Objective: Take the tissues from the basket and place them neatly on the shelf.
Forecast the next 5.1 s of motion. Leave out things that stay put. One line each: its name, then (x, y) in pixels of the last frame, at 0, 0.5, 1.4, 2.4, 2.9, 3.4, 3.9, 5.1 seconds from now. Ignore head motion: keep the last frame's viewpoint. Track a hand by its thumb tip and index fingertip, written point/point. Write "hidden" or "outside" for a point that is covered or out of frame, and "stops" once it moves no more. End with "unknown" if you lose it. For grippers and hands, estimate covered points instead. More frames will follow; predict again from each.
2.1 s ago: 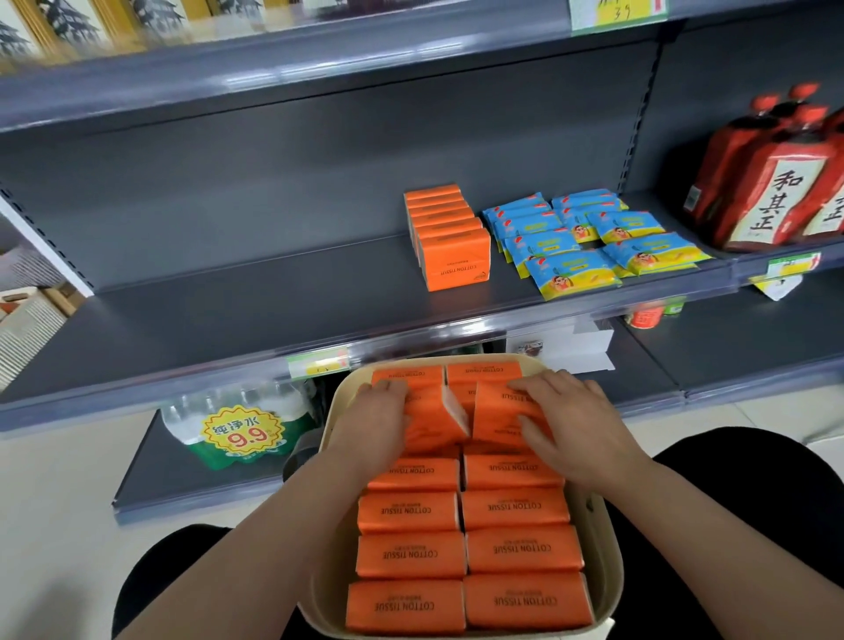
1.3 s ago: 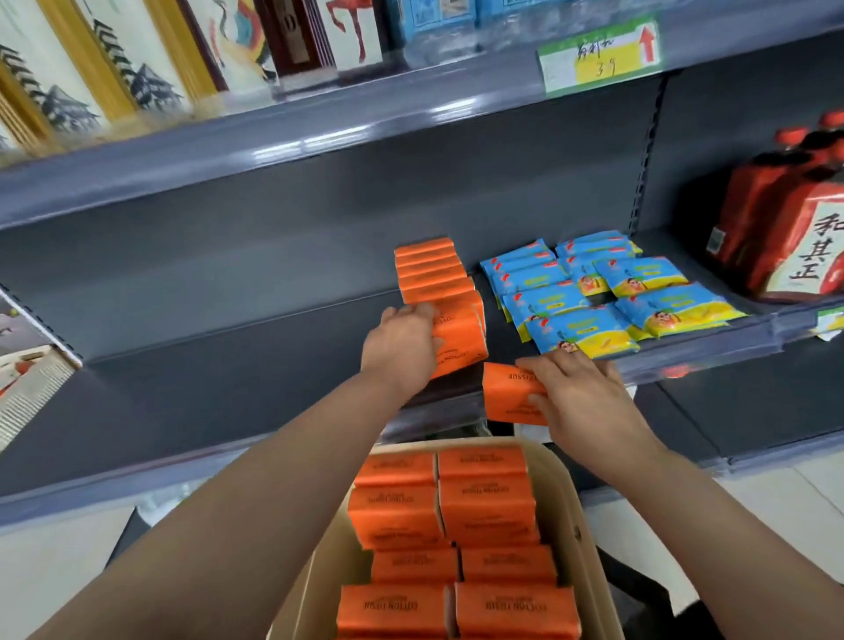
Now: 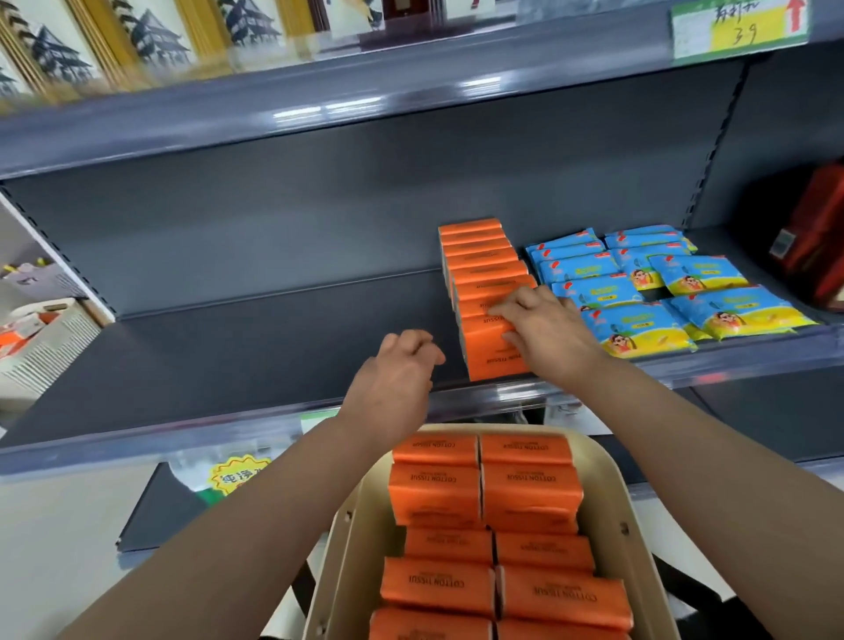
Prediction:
orange tissue pack: (435, 494) (435, 494) (436, 489) (436, 501) (359, 348) (385, 258) (414, 255) (409, 237)
orange tissue pack: (531, 495) (531, 495) (526, 493) (506, 442) (451, 282) (478, 235) (479, 236) (411, 264)
left hand: (419, 376)/(441, 347) (424, 403)/(446, 375) (416, 482)/(429, 448) (421, 498)/(422, 468) (338, 339)/(348, 322) (363, 243)/(377, 229) (392, 245)/(402, 227) (347, 268)/(356, 247)
right hand: (506, 331)/(490, 302) (509, 340)/(491, 300) (521, 502)/(507, 459) (509, 445)/(512, 415) (459, 291)/(465, 257) (498, 217)/(474, 193) (492, 217)/(472, 190) (413, 255)/(399, 226)

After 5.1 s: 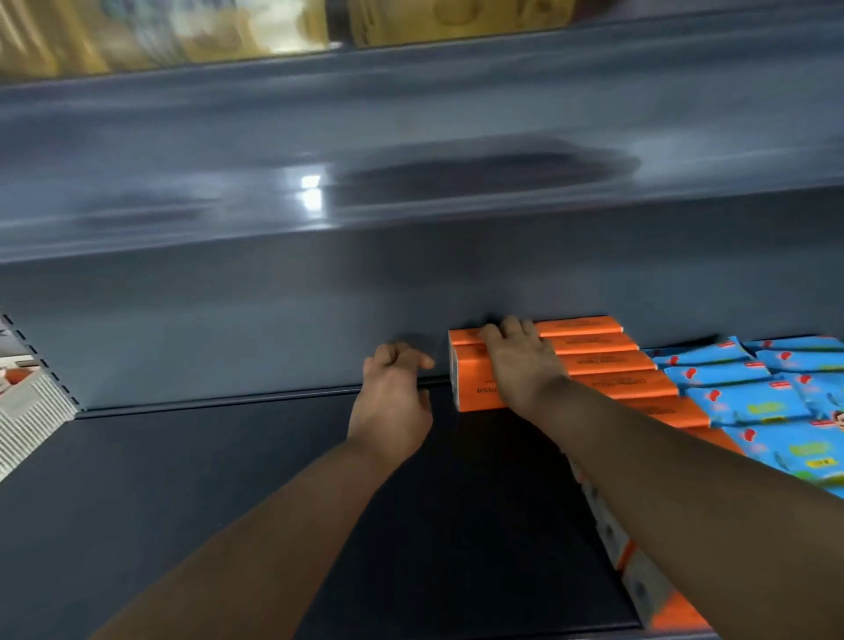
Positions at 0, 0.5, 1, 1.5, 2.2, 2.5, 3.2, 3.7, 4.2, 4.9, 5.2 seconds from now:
orange tissue pack: outside outside outside outside outside outside (501, 566) (491, 398) (505, 394) (491, 366) (491, 366)
orange tissue pack: outside outside outside outside outside outside (718, 474) (677, 442) (678, 448) (504, 420) (509, 425)
left hand: (414, 386)/(428, 354) (477, 523)/(494, 473) outside outside outside outside (496, 623)/(479, 545) (479, 396)/(489, 358) (483, 391)/(497, 349) (397, 415)/(406, 364) (418, 420)/(427, 374)
right hand: (504, 367)/(483, 324) (603, 541)/(567, 474) outside outside outside outside (818, 506)/(785, 424) (746, 441)/(712, 384) (721, 460)/(702, 395) (532, 403)/(496, 368) (539, 415)/(503, 371)

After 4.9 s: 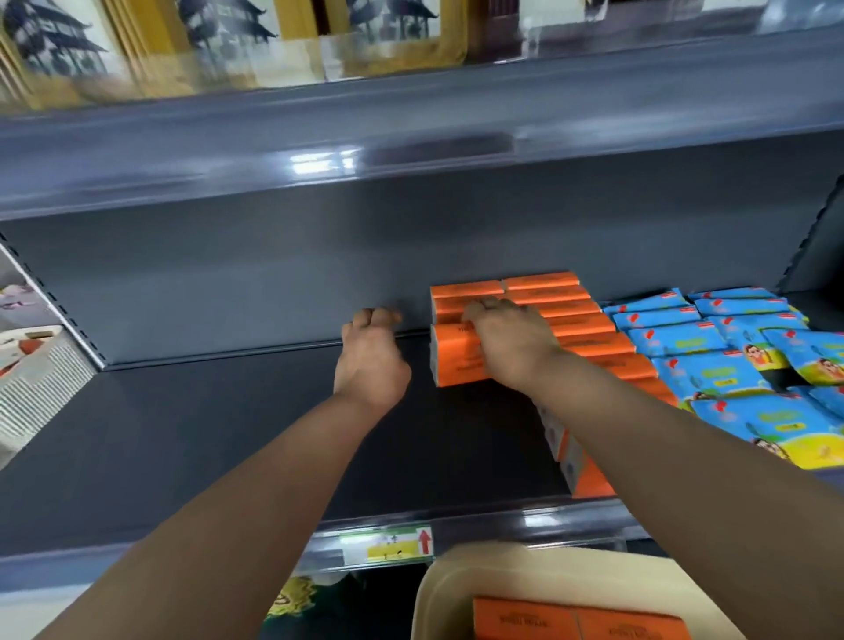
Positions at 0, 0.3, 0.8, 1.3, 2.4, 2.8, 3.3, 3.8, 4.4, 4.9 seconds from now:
orange tissue pack: hidden hidden hidden outside outside (474, 484) (483, 382) (494, 381) (486, 355) (486, 355)
orange tissue pack: hidden hidden hidden outside outside (642, 612) (614, 622) (612, 628) (506, 454) (501, 393)
left hand: (385, 349)/(392, 309) (402, 352)/(409, 317) (435, 424)/(445, 385) outside outside (463, 502)/(454, 449) (477, 378)/(483, 339) (460, 397)/(470, 347) (399, 546)/(394, 517) (431, 526)/(424, 496)
right hand: (493, 336)/(467, 311) (502, 349)/(474, 315) (524, 438)/(496, 402) outside outside outside/(660, 592) outside/(645, 612) outside/(638, 616) (530, 480)/(505, 419) (504, 395)/(486, 361)

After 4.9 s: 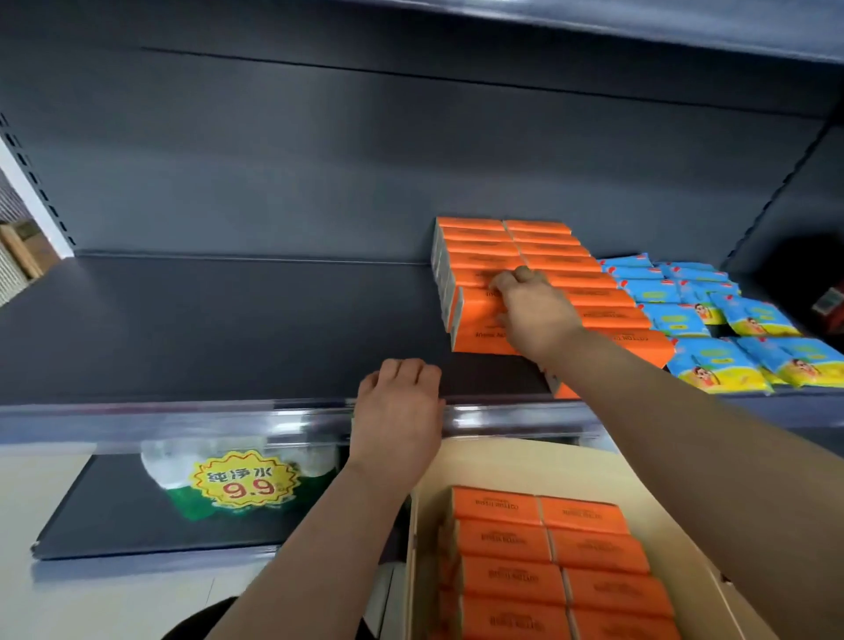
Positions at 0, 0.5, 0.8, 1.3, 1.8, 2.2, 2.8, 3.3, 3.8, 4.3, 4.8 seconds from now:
orange tissue pack: (492, 321) (495, 319) (494, 301) stops
orange tissue pack: outside outside outside outside outside (551, 539) (515, 334) (507, 318) stops
orange tissue pack: outside outside outside outside outside (648, 540) (625, 522) (594, 503) (501, 346) (512, 365) (515, 363)
left hand: (436, 410)/(431, 386) (439, 398)/(435, 368) (492, 473)/(481, 443) outside outside/(565, 635) (549, 528)/(544, 466) (508, 325)/(512, 290) (457, 336)/(469, 291) (451, 338)/(451, 281) (460, 359)/(468, 308) outside/(576, 611)
right hand: (507, 309)/(494, 279) (527, 347)/(505, 299) (609, 570)/(586, 518) outside/(649, 635) outside/(654, 573) (686, 562)/(660, 506) (638, 519)/(616, 462) (625, 533)/(606, 473) (513, 348)/(504, 300) (531, 367)/(515, 314) outside

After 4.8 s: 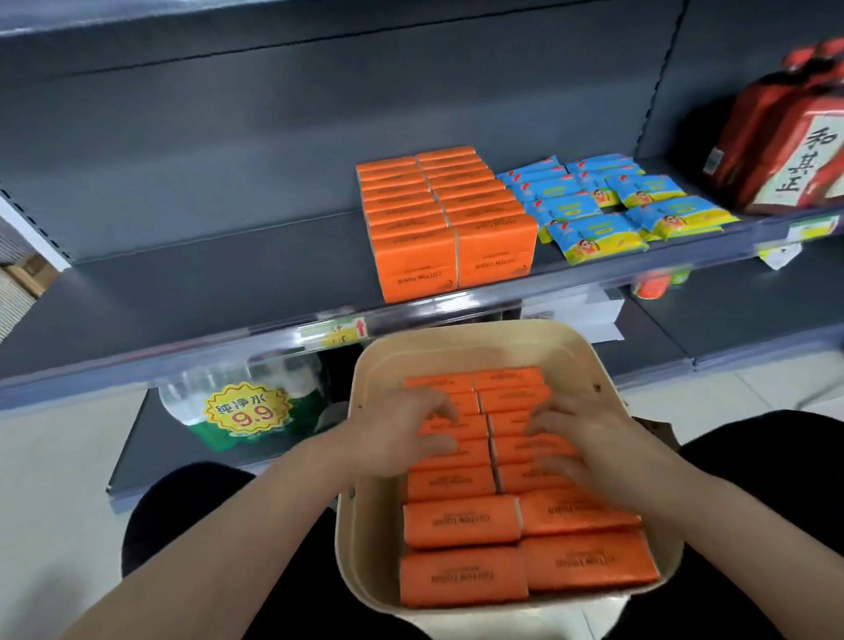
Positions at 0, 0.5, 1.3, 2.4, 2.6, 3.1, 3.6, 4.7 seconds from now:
orange tissue pack: (462, 521) (461, 523) (460, 502) (296, 212) (312, 196) (337, 179) (324, 172) (324, 172)
orange tissue pack: (578, 511) (569, 512) (552, 455) (406, 169) (407, 173) (408, 177) (308, 159) (334, 200)
left hand: (457, 438)/(457, 412) (484, 483)/(479, 462) (466, 508)/(470, 463) (286, 209)/(292, 190) (297, 193)/(305, 181) (317, 180)/(327, 157) (254, 188)/(252, 159) (316, 217)/(316, 184)
right hand: (532, 464)/(520, 431) (541, 500)/(526, 452) (548, 438)/(533, 393) (404, 162)/(392, 132) (401, 156)/(388, 129) (413, 164)/(388, 131) (312, 149)/(298, 118) (369, 226)/(351, 201)

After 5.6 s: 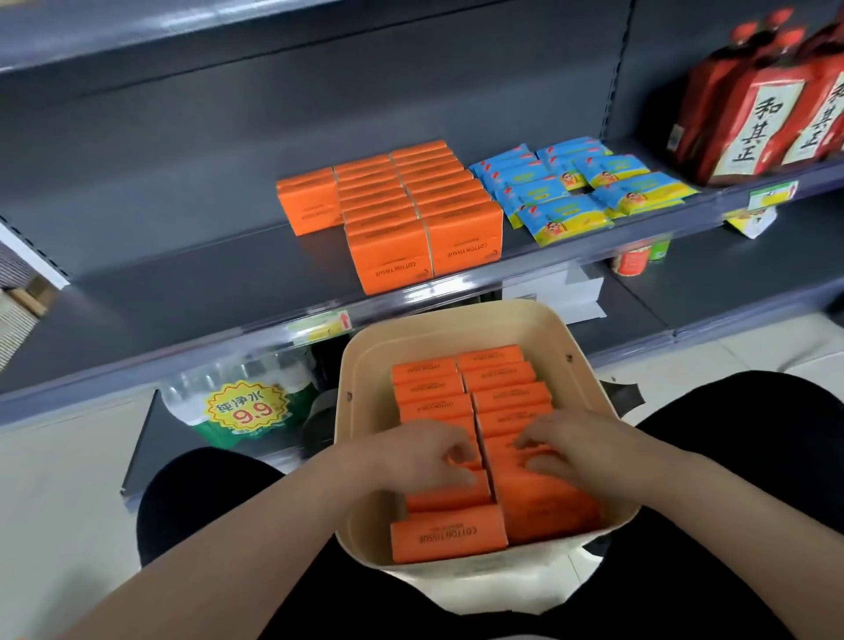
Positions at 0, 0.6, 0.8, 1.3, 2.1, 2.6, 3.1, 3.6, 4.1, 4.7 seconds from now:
orange tissue pack: (448, 533) (449, 504) (438, 469) (324, 305) (312, 212) (316, 216) (312, 208) (307, 200) stops
orange tissue pack: (546, 499) (540, 451) (532, 430) (437, 266) (381, 187) (376, 185) (296, 212) (305, 220) (313, 224) (313, 224)
left hand: (479, 477)/(475, 456) (474, 500)/(470, 466) (446, 477)/(451, 432) (306, 302)/(300, 266) (286, 202)/(291, 180) (276, 213)/(279, 183) (242, 227)/(245, 200) (273, 248)/(273, 230) (332, 268)/(337, 237) (419, 413)/(436, 394)
right hand: (518, 464)/(506, 442) (527, 443)/(507, 398) (522, 424)/(501, 381) (442, 264)/(419, 219) (394, 180)/(365, 151) (383, 176)/(356, 144) (301, 201)/(279, 181) (317, 206)/(292, 183) (397, 285)/(379, 259) (517, 408)/(506, 399)

